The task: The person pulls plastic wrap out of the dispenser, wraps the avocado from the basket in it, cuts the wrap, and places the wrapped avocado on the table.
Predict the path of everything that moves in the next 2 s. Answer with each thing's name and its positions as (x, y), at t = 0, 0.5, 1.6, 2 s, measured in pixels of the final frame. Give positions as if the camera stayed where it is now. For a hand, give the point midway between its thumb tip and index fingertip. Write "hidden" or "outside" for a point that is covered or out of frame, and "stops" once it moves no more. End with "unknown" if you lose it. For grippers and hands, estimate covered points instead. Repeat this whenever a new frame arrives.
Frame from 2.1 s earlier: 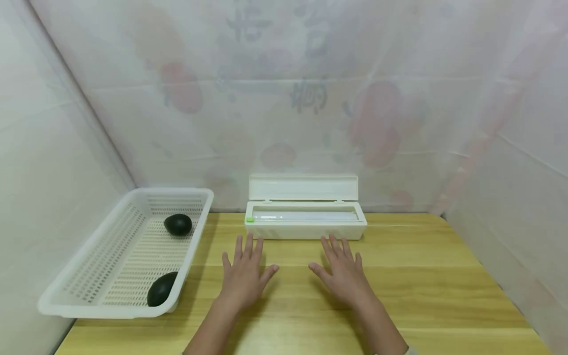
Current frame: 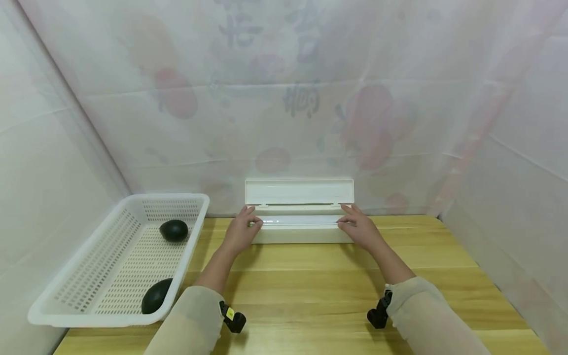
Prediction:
right hand: (347, 225) (347, 222) (350, 216) (350, 211)

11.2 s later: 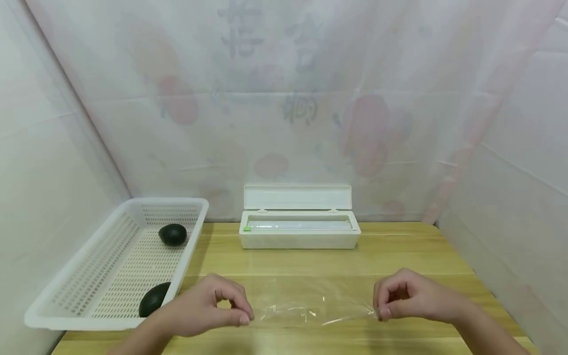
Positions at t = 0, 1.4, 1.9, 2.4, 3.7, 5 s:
clear plastic wrap sheet: (309, 299) (303, 302) (304, 304) (303, 304) (306, 306) (300, 306)
left hand: (256, 323) outside (264, 310) (278, 255) (272, 331) (215, 284)
right hand: (395, 315) outside (362, 344) (342, 265) (364, 348) (372, 349)

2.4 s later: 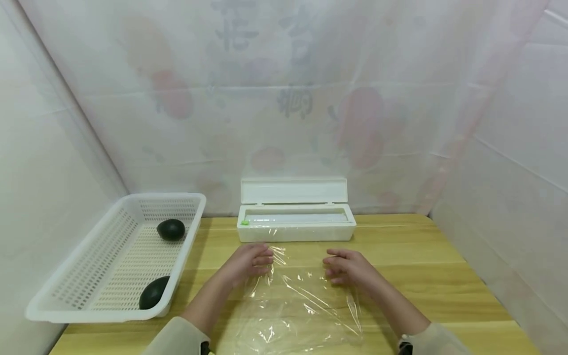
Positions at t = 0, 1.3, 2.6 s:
left hand: (275, 248) (271, 321) (214, 277)
right hand: (338, 257) (359, 335) (367, 336)

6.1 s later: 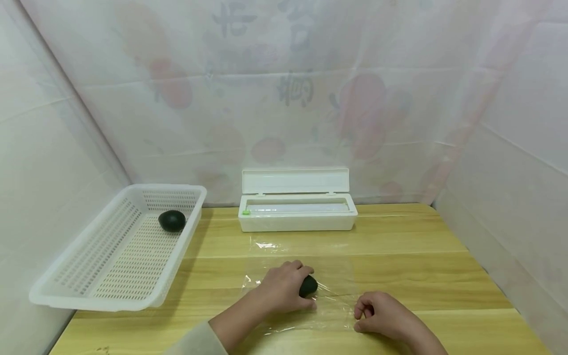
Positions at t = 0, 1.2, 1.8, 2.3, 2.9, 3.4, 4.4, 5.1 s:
left hand: (323, 292) (319, 282) (320, 282) (317, 279) (320, 284) (320, 282) (256, 341) (255, 326)

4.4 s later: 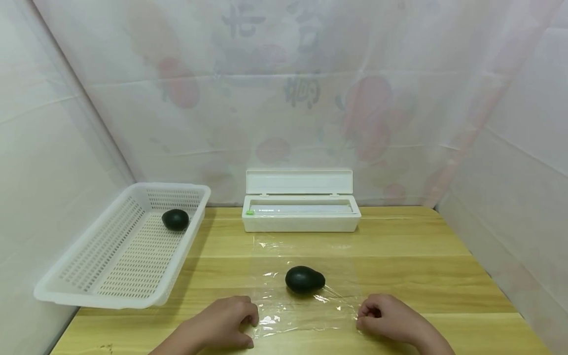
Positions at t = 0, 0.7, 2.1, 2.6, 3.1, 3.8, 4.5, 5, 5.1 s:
dark green avocado: (304, 279) (304, 279) (304, 258) (301, 268) stops
clear plastic wrap sheet: (304, 285) (304, 284) (306, 277) (300, 270) (299, 266) (301, 258) stops
left hand: (259, 341) (259, 326) (268, 295) (269, 293) (266, 286) (305, 279) (303, 269) stops
right hand: (369, 326) (375, 331) (326, 253) (310, 277) (310, 295) (309, 273) (319, 273) (320, 268) (321, 267)

